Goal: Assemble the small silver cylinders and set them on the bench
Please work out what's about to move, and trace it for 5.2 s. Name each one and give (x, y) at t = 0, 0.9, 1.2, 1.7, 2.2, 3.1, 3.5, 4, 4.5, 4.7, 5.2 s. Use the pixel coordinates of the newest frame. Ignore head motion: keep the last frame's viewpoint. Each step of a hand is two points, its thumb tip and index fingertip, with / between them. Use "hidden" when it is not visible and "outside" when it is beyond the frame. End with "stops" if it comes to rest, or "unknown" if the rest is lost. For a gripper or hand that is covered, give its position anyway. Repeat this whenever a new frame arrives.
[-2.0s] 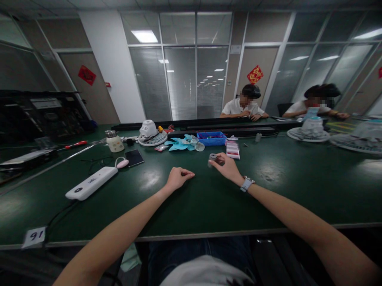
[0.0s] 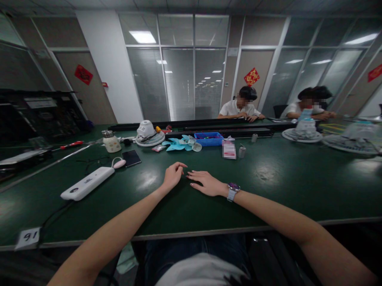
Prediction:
small silver cylinder: (242, 152) (242, 152) (242, 152) (241, 149) (240, 151) (195, 174) (196, 174) (209, 160) (240, 152) stops
left hand: (141, 167)/(147, 167) (141, 167)/(148, 167) (141, 167)/(147, 167) (142, 167)/(148, 167) (142, 168)/(148, 168) (157, 170)/(158, 168) (150, 165)/(152, 165) (151, 172)/(151, 172) (146, 167)/(146, 165) (144, 166)/(146, 164) (141, 167)/(144, 162)
right hand: (152, 185)/(146, 177) (202, 150)/(202, 144) (203, 151)/(202, 145) (201, 153)/(205, 144) (202, 153)/(205, 147) (157, 181)/(155, 171) (156, 181)/(158, 174) (170, 162)/(172, 156) (201, 152)/(205, 150) (202, 152)/(206, 149) (152, 184)/(147, 176)

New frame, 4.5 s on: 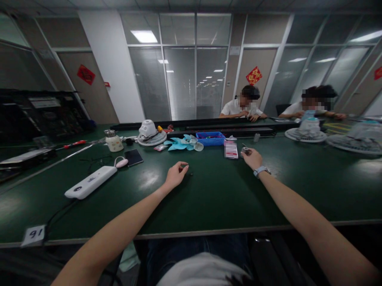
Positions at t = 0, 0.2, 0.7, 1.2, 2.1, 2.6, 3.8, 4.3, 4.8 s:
right hand: (204, 152)/(208, 149) (204, 152)/(209, 148) (155, 184)/(149, 176) (154, 184)/(147, 177) (204, 149)/(204, 142) (206, 150)/(205, 143) (206, 151)/(204, 146) (205, 151)/(209, 142) (203, 148)/(206, 147)

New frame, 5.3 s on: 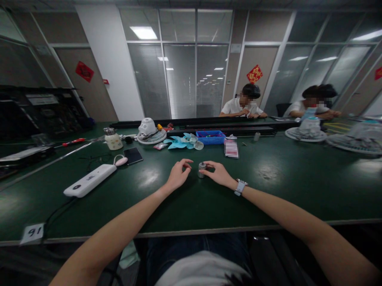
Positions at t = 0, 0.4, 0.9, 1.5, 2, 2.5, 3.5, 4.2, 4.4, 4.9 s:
small silver cylinder: (202, 169) (200, 174) (200, 174) (209, 161) (247, 150) stops
tiny metal screw: hidden hidden hidden hidden (190, 173) (190, 173) hidden hidden (245, 143) (245, 143)
left hand: (149, 167)/(154, 162) (159, 168)/(161, 166) (153, 164)/(154, 163) (150, 168)/(151, 168) (146, 165)/(150, 166) stops
right hand: (162, 172)/(161, 164) (160, 177)/(158, 168) (159, 179)/(157, 169) (169, 160)/(169, 153) (207, 148)/(210, 146) (182, 153)/(183, 142) (173, 161)/(169, 152) (207, 148)/(206, 143) stops

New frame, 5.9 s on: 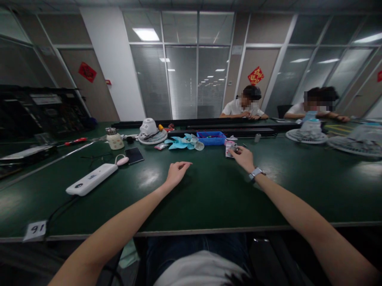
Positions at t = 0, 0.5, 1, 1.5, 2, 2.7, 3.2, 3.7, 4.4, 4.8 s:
small silver cylinder: (233, 151) (199, 172) (198, 175) (200, 171) (244, 152) stops
left hand: (150, 163)/(152, 164) (159, 169)/(160, 165) (154, 161)/(156, 160) (154, 174)/(155, 172) (152, 168)/(152, 168) (146, 163)/(147, 164) stops
right hand: (190, 150)/(194, 149) (158, 177)/(157, 169) (156, 180)/(155, 170) (160, 173)/(160, 167) (203, 150)/(207, 150) (173, 161)/(171, 151) (155, 182)/(148, 177) (167, 168)/(162, 160) (207, 150)/(207, 145) (208, 149)/(207, 146)

